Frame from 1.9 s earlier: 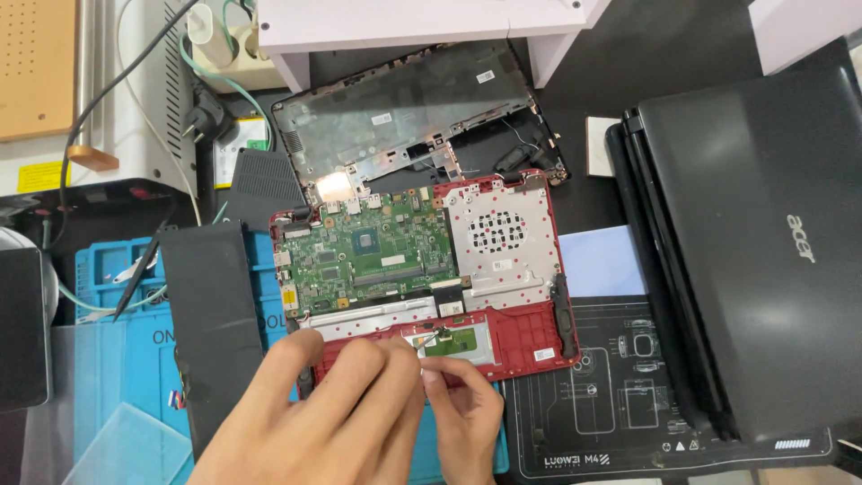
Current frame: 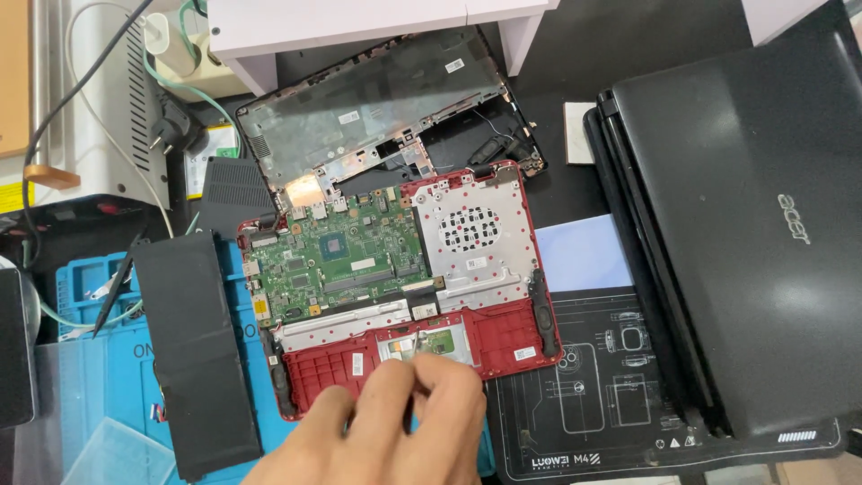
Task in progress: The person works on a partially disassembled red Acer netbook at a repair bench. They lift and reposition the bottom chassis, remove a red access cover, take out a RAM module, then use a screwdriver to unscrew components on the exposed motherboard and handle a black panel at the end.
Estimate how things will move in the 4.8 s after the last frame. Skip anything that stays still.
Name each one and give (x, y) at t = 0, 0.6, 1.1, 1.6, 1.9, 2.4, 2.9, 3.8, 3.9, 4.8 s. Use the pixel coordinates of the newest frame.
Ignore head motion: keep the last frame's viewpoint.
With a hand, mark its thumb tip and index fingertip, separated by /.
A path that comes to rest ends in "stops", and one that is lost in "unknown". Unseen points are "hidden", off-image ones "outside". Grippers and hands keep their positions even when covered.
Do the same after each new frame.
thin screwdriver with black handle: (414, 358) (376, 392) (412, 352) (413, 350) (414, 346) hidden hidden hidden hidden hidden
left hand: (426, 382)/(393, 397) (437, 381)/(398, 409) (424, 394)/(395, 403) (445, 398)/(409, 395) (436, 377)/(397, 378) (441, 387)/(398, 387) (425, 397)/(394, 385) (432, 386)/(383, 390) (394, 378)/(368, 376) (404, 389)/(377, 396)
right hand: (370, 422)/(368, 413) (378, 396)/(376, 376) (363, 419)/(370, 408) (379, 387)/(375, 377) (381, 387)/(376, 381) (393, 390)/(392, 399) unknown

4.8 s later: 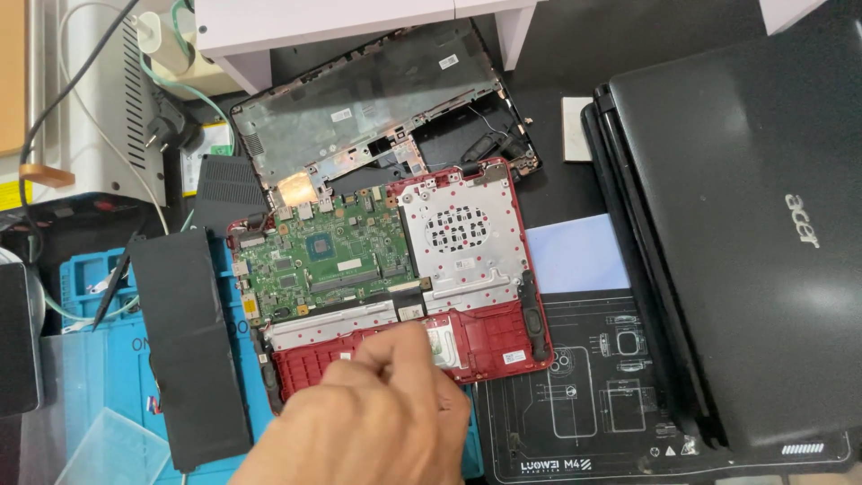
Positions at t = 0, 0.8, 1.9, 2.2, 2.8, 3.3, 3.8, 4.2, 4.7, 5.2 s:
thin screwdriver with black handle: hidden hidden hidden hidden (359, 370) (406, 367) (420, 367) (417, 367) (415, 366) (411, 369)
left hand: (395, 391)/(367, 398) (371, 396)/(336, 391) (418, 422)/(374, 401) (399, 411)/(366, 398) (325, 389)/(330, 389) (371, 393)/(353, 388) (386, 395)/(372, 389) (383, 391)/(373, 385) (383, 389)/(374, 387) (376, 386)/(374, 384)
right hand: (358, 392)/(356, 378) (381, 384)/(378, 373) unknown

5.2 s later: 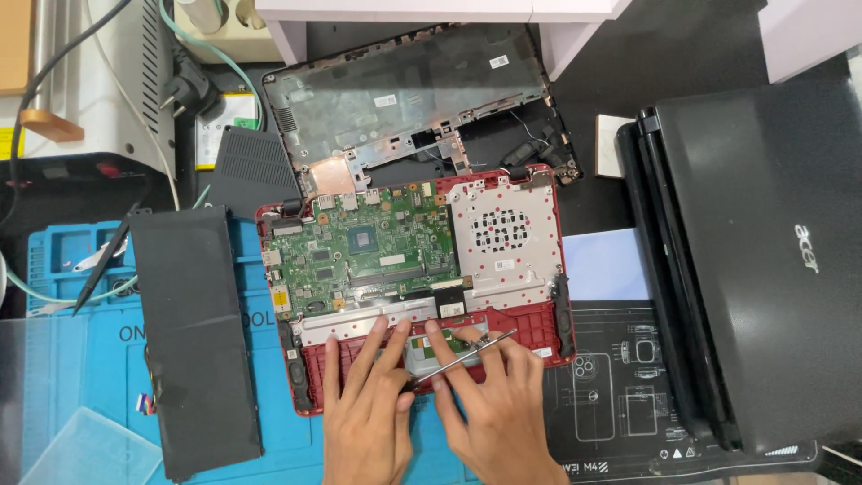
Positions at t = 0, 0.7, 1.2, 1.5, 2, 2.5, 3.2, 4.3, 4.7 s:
thin screwdriver with black handle: (443, 368) (452, 361) (412, 377) (417, 370) (413, 378) (397, 396) (407, 387) (415, 379) (412, 387)
left hand: (408, 384)/(405, 382) (419, 380)/(414, 378) (375, 394)/(377, 393) (385, 389)/(384, 391) (379, 400)/(376, 404) (359, 417)/(360, 419) (373, 408)/(368, 410) (374, 407)/(365, 397) (377, 417)/(358, 407)
right hand: (439, 383)/(432, 325) (441, 380)/(442, 325) (437, 378)/(434, 324) (436, 376)/(431, 324) (433, 378)/(413, 332) (414, 382)/(380, 331) (408, 381)/(375, 333) (406, 376)/(382, 331) (408, 388)/(372, 340)

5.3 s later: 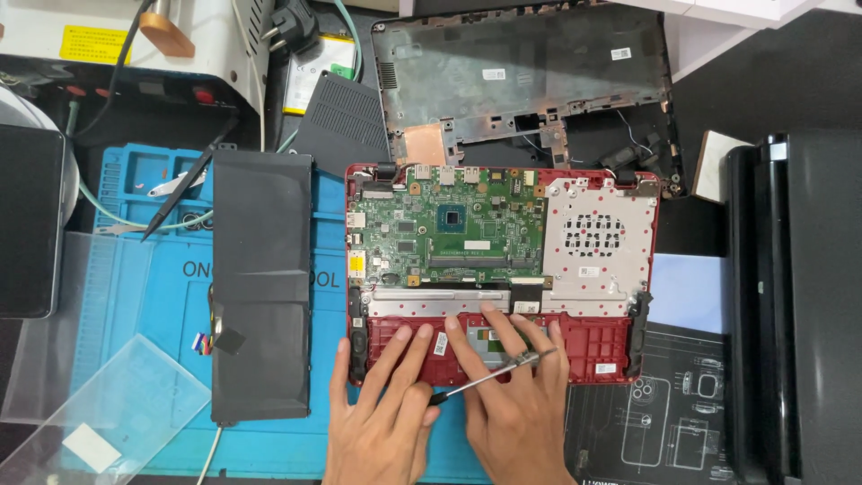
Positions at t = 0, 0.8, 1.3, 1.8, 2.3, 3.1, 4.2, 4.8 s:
thin screwdriver with black handle: (473, 384) (447, 369) (442, 362) (475, 362) (479, 358) (413, 328) (476, 331) (473, 327)
left hand: (439, 403)/(421, 406) (415, 389)/(405, 391) (407, 382)/(401, 381) (434, 381)/(425, 364) (437, 375)/(432, 367) (407, 352)/(398, 333) (409, 344)/(433, 309) (404, 345)/(428, 312)
right hand: (471, 377)/(449, 323) (478, 374)/(457, 331) (478, 373)/(459, 320) (477, 371)/(460, 316) (478, 369)/(463, 317) (480, 376)/(456, 326) (483, 370)/(471, 318) (481, 372)/(469, 320)

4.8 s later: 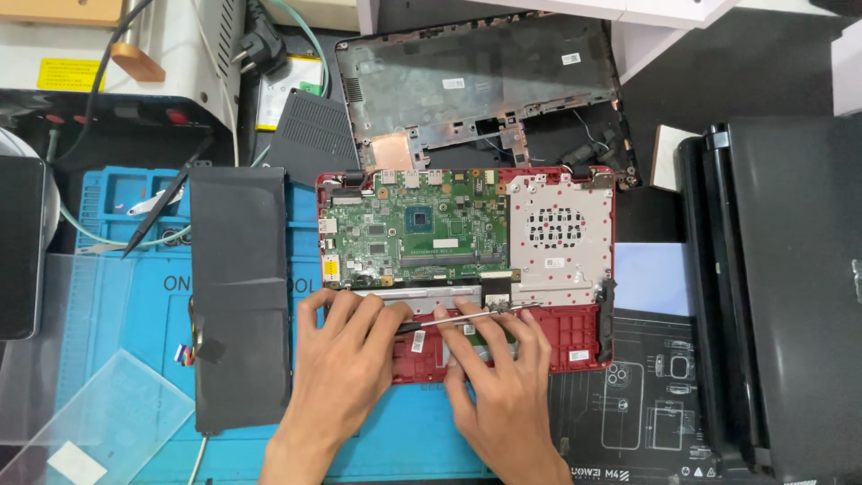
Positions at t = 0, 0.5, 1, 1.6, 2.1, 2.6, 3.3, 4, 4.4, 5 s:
thin screwdriver with black handle: (447, 321) (351, 317) (394, 331) (414, 339) (453, 351) (448, 354) (469, 350) (488, 354) (494, 354) (510, 357)
left hand: (383, 342)/(403, 308) (357, 335)/(359, 314) (367, 359)/(371, 309) (378, 370)/(382, 312) (420, 382)/(421, 315) (425, 377)/(430, 314) (433, 380)/(447, 308) (452, 378)/(467, 304) (456, 383)/(470, 309) (469, 386)/(481, 310)
right hand: (458, 364)/(443, 314) (461, 365)/(431, 313) (457, 364)/(429, 317) (458, 358)/(461, 314) (490, 358)/(503, 327) (505, 362)/(498, 323) (504, 361)/(465, 308) (509, 364)/(483, 316) (511, 366)/(490, 310) (544, 377)/(536, 337)

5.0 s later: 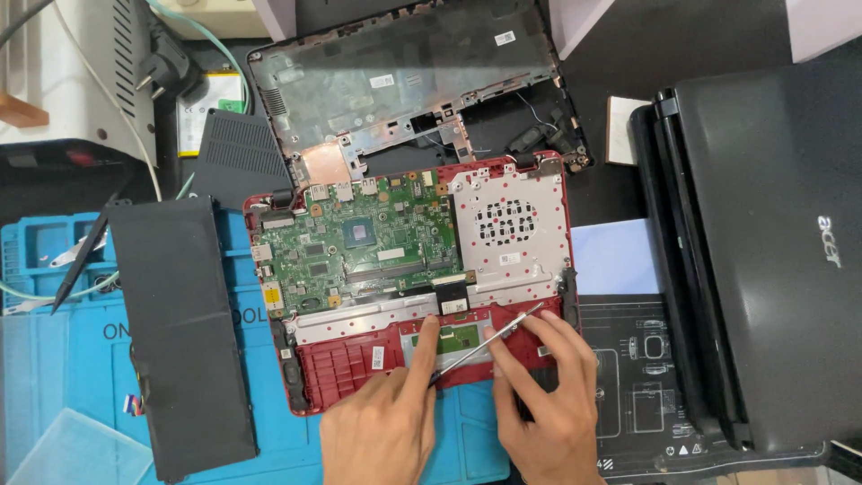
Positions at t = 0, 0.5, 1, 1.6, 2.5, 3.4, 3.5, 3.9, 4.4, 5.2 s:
thin screwdriver with black handle: (467, 356) (480, 356) (454, 370) (440, 353) (414, 331) (516, 357) (510, 375) (328, 367) (284, 357) (85, 352)
left hand: (430, 389)/(432, 312) (441, 391)/(438, 309) (421, 388)/(418, 319) (418, 382)/(419, 305) (388, 375)/(398, 329) (477, 383)/(464, 379) (470, 405)/(455, 399) (314, 404)/(318, 398) (276, 385)/(278, 375) (97, 400)/(72, 381)
right hand: (504, 371)/(489, 333) (475, 366)/(460, 316) (475, 362)/(467, 311) (473, 360)/(489, 318) (483, 362)/(476, 314) (529, 358)/(545, 303) (526, 352)/(555, 298) (525, 335)/(579, 279) (520, 344)/(570, 290) (550, 318)/(575, 274)

